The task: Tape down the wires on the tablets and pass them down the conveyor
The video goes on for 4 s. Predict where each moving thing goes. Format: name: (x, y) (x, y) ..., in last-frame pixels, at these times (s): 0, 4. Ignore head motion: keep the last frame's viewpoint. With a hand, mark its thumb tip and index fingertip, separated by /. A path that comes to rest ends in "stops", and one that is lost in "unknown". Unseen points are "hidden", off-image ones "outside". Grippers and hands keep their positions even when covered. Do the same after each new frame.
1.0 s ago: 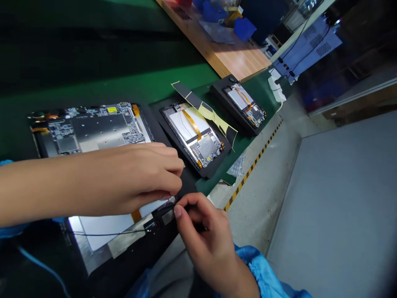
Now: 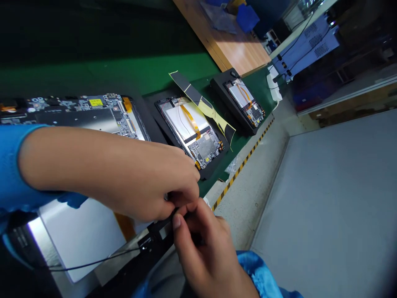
right hand: (173, 223)/(172, 228) (165, 242)/(170, 259)

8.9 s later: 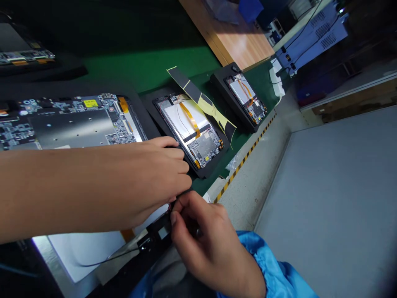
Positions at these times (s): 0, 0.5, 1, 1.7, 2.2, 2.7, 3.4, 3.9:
thin red and black wire: hidden hidden hidden hidden (158, 173) (165, 189) (168, 186) (166, 183)
left hand: (170, 187)/(159, 201) (174, 186)/(163, 199) (172, 180)/(159, 202) (174, 181)/(165, 193) unknown
right hand: (171, 221)/(174, 227) (171, 221)/(176, 223) (176, 218)/(173, 216) (169, 211)/(173, 215) (169, 196)/(171, 198) (176, 204)/(172, 210) (177, 241)/(163, 216) (184, 241)/(162, 215)

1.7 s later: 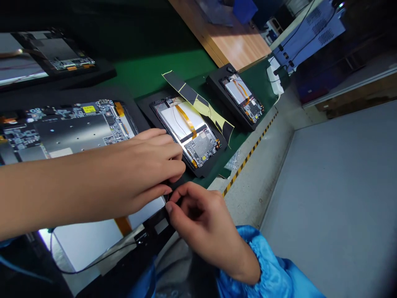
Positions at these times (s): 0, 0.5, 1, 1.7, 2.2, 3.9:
open tablet on black foam tray: (37, 58) (37, 58) (37, 58) (37, 58) (37, 58) (204, 47)
thin red and black wire: hidden (156, 173) (163, 187) (165, 185) (163, 182) (163, 178)
right hand: (165, 207)/(169, 211) (165, 193)/(167, 195) (171, 200)/(168, 207) (173, 236)/(160, 213) (179, 236)/(159, 212) (228, 4)/(223, 14)

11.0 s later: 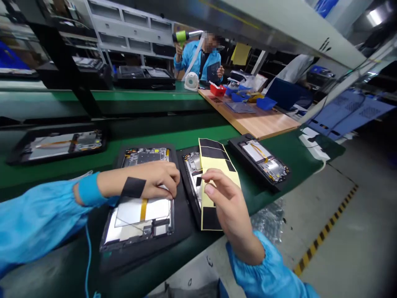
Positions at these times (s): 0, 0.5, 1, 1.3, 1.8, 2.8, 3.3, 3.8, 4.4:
small black tape piece: (199, 180) (179, 188) (173, 189) (177, 190) (173, 206) (168, 190) (169, 191) stops
large black tape patch: (133, 188) (153, 161) (145, 164) (144, 167) (143, 164) (142, 160) (142, 159) (145, 160) (149, 159)
thin red and black wire: hidden (171, 202) (170, 205) (171, 203) (172, 193) (170, 205) (171, 204) (172, 205) hidden
left hand: (178, 198)/(173, 204) (178, 189)/(170, 189) (173, 183)/(168, 181) (175, 182)/(169, 180) (174, 181)/(169, 180) (173, 177)/(169, 178) stops
right hand: (200, 186)/(199, 180) (200, 185)/(185, 185) (194, 183)/(177, 186) (187, 207)/(175, 185) (174, 258)/(166, 203) (184, 176)/(170, 186) (183, 177)/(167, 187) (168, 189)/(167, 188) (165, 199)/(173, 176)

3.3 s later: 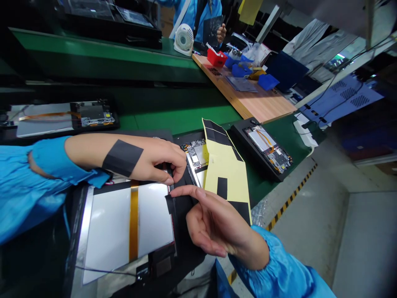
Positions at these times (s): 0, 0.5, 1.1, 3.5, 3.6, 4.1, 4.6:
large black tape patch: (122, 157) (128, 157) (134, 154) hidden hidden outside outside
right hand: (191, 185)/(166, 196) (171, 209)/(163, 194) (167, 223)/(172, 178) (140, 58)/(145, 61) (150, 90)/(152, 91) (179, 263)/(178, 240) (202, 223)/(207, 224)

